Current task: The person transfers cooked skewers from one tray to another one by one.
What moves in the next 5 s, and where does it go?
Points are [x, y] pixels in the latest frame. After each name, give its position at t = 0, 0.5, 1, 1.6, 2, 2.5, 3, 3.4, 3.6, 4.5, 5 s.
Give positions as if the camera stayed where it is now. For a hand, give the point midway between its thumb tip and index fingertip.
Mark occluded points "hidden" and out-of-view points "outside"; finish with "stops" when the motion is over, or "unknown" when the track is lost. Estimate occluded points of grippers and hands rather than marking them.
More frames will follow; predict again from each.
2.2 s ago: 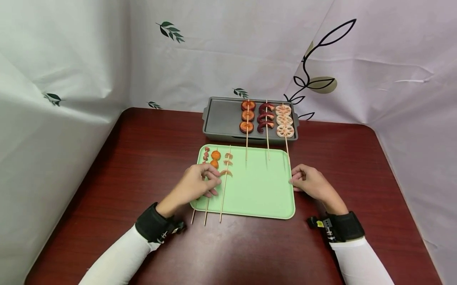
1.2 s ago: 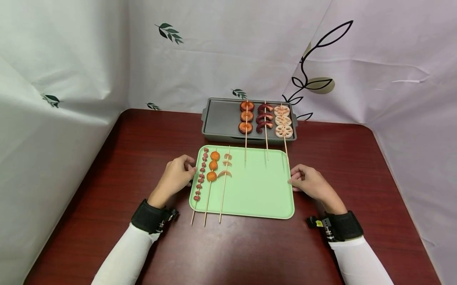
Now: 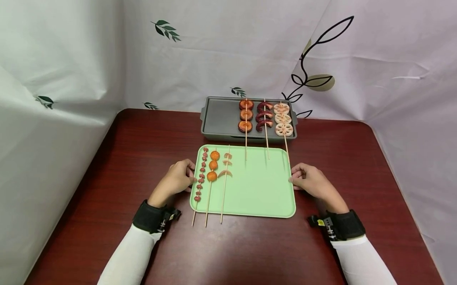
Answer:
shiitake mushroom skewer: [246, 126] [246, 126] [246, 126] [246, 126] [246, 126] [246, 126] [246, 126] [246, 126] [245, 127] [245, 123] [240, 134]
right hand: [293, 178] [299, 170] [306, 149] [286, 138] [268, 134] [256, 140] [247, 144] [246, 150] [246, 150] [251, 144] [245, 160]

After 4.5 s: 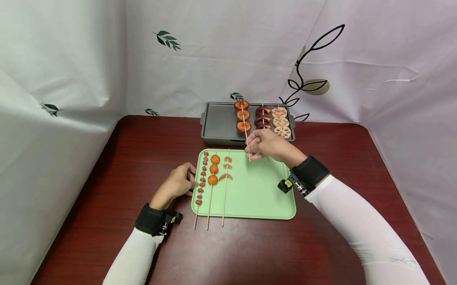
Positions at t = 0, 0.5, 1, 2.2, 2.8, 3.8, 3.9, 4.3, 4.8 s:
shiitake mushroom skewer: [244, 127] [240, 137] [239, 150] [244, 177] [241, 180] stops
right hand: [250, 147] [245, 162] [245, 178] [246, 209] [245, 210] [245, 207] [246, 206] [252, 191] [262, 163]

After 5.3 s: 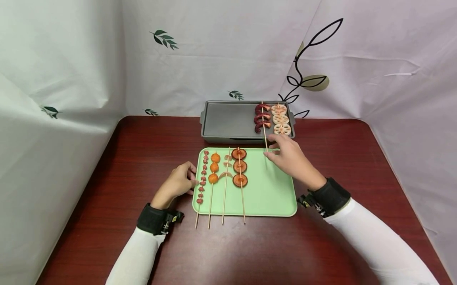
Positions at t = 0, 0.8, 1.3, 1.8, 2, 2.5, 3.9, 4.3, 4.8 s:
dark red octopus tentacle skewer: [264, 124] [263, 124] [263, 125] [260, 126] [261, 124] [258, 125] [261, 153] [261, 164] [258, 175]
right hand: [268, 145] [267, 145] [267, 148] [266, 149] [266, 149] [265, 155] [267, 192] [270, 204] [268, 215]

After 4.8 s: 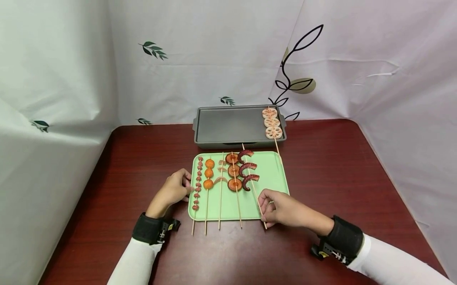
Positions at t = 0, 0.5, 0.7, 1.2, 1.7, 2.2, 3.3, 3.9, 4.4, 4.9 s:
right hand: [263, 217] [261, 215] [259, 214] [256, 213] [256, 210] [259, 195] [295, 140] [287, 142] [280, 147] [278, 148]

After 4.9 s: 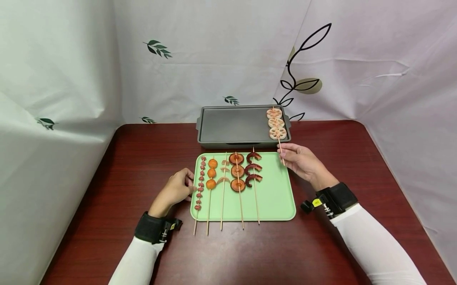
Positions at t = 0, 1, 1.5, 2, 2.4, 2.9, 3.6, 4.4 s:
lotus root slice skewer: [278, 133] [280, 138] [278, 151] [278, 162] [279, 171] [281, 183] [280, 190] [279, 191]
right hand: [282, 149] [282, 161] [283, 177] [284, 189] [285, 198] [286, 211] [288, 217] [293, 197]

